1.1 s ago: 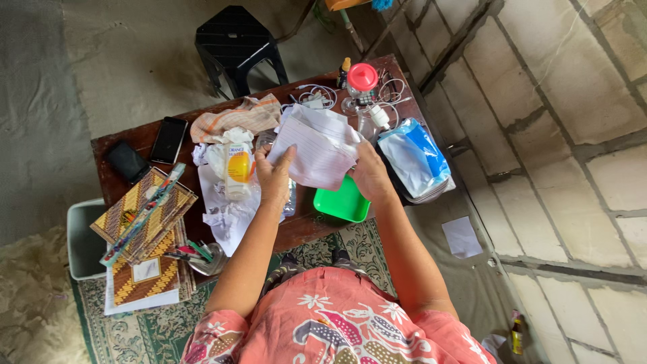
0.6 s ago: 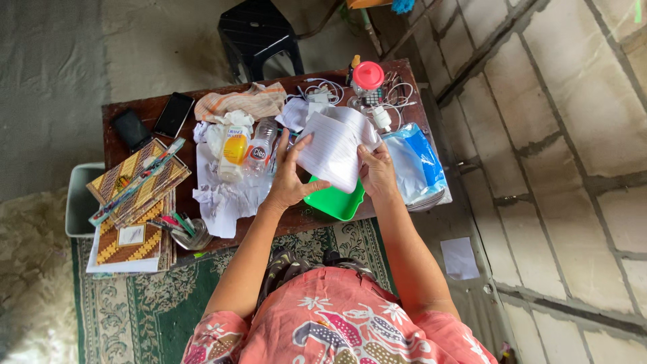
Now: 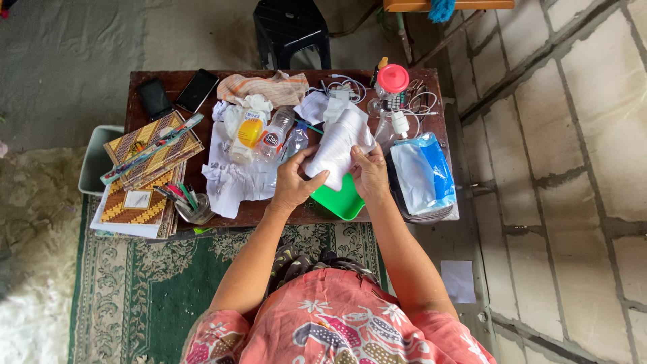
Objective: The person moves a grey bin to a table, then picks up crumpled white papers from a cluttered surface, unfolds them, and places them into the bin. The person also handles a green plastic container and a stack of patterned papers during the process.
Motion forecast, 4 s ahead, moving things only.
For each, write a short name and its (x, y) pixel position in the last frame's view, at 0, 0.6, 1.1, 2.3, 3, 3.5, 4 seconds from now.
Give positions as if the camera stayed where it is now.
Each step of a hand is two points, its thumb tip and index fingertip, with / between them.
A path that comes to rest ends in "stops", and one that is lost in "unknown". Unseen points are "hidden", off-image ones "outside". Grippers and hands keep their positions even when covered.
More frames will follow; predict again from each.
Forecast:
white lined paper sheet: (336, 152) (311, 161) (271, 162) (74, 244) (34, 222) (27, 174) (61, 138)
left hand: (328, 173)/(319, 148) (297, 169)/(295, 162) (253, 173)/(244, 159) (42, 259)/(30, 256) outside outside outside
right hand: (354, 147)/(359, 136) (324, 158)/(329, 137) (285, 157)/(295, 136) (93, 230)/(95, 217) (57, 209)/(57, 195) (56, 163)/(58, 152) (87, 142)/(96, 131)

